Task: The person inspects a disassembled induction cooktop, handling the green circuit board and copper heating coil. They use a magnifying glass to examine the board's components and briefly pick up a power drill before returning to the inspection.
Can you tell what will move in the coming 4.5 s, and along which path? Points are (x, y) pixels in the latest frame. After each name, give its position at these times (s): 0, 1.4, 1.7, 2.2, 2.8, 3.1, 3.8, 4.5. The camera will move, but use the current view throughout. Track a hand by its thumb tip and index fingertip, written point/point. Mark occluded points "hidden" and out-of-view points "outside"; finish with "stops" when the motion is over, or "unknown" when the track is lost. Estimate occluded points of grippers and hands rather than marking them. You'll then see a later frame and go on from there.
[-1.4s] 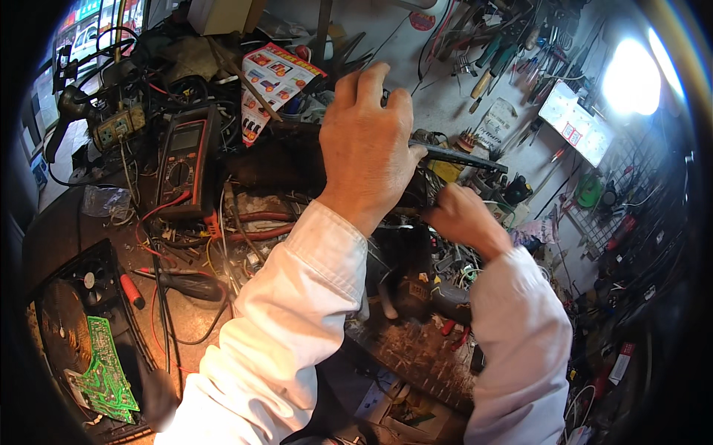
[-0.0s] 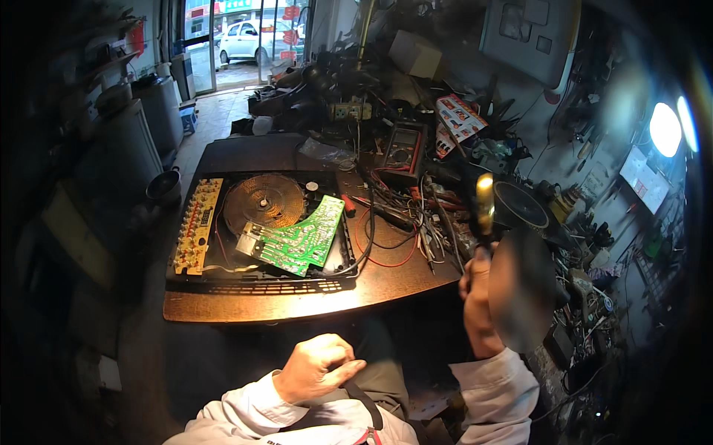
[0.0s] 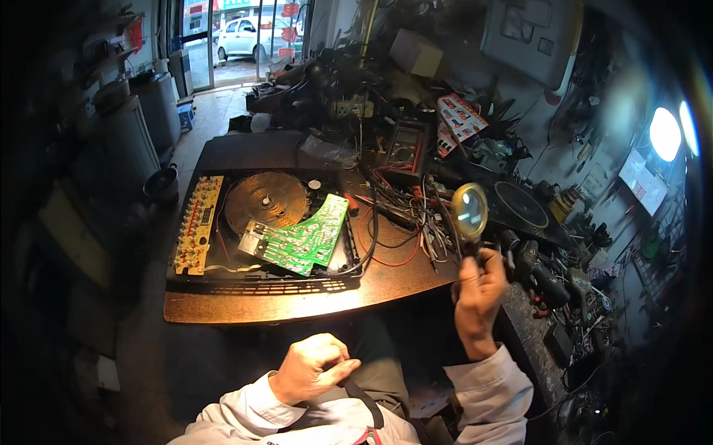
left hand: (358, 365)/(345, 365) (305, 365)/(295, 362) (213, 298)/(212, 310) (222, 296)/(217, 310) stops
right hand: (466, 259)/(468, 258) (390, 330)/(396, 324) (393, 341)/(399, 336) (390, 340)/(397, 337) (398, 334)/(400, 325) (388, 341)/(390, 331) stops

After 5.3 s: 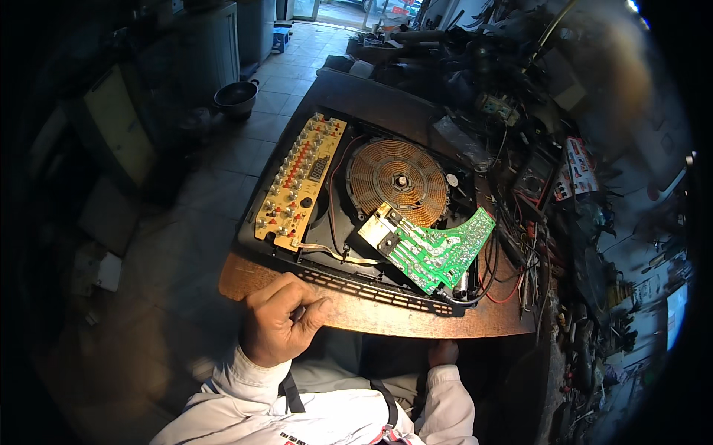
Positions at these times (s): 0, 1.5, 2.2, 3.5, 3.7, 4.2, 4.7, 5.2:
gold-rimmed magnifying glass: hidden hidden hidden (524, 195) (529, 209) (518, 193) (498, 212) (484, 235)
left hand: (329, 301)/(308, 308) (332, 304)/(311, 309) (335, 307)/(312, 309) (383, 275)/(410, 205) (380, 265)/(411, 211) (386, 267)/(406, 220) (382, 271)/(403, 223) (387, 278)/(402, 225)
right hand: (432, 337)/(438, 330) (424, 334)/(428, 327) (425, 357)/(427, 354) (527, 221)/(527, 214) (525, 239)/(532, 229) (519, 230)/(532, 218) (507, 248)/(519, 231) (495, 268)/(513, 250)

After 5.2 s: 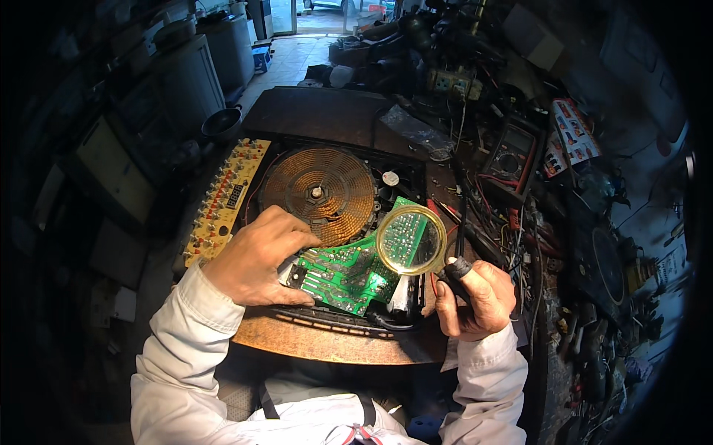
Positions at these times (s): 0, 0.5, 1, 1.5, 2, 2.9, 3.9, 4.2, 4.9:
gold-rimmed magnifying glass: (414, 243) (413, 250) (413, 253) (414, 257) (410, 255) (405, 256) (409, 251) (413, 248) (411, 254)
right hand: (441, 280)/(453, 259) (439, 289)/(452, 265) (436, 294)/(453, 277) (437, 295)/(454, 280) (434, 296)/(449, 274) (428, 297)/(444, 274) (430, 294)/(447, 266) (431, 293)/(450, 264) (433, 295)/(450, 273)

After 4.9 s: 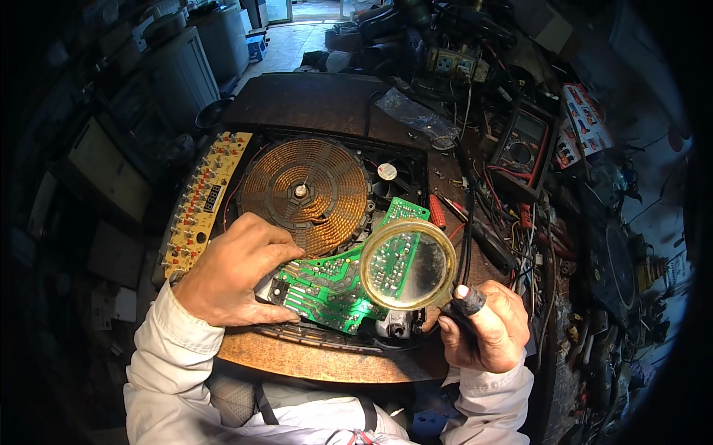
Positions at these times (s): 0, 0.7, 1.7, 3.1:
gold-rimmed magnifying glass: (411, 266) (399, 275) (392, 281) (410, 294)
right hand: (436, 311)/(457, 292) (426, 319)/(447, 297) (422, 323)/(440, 304) (436, 330)/(452, 310)

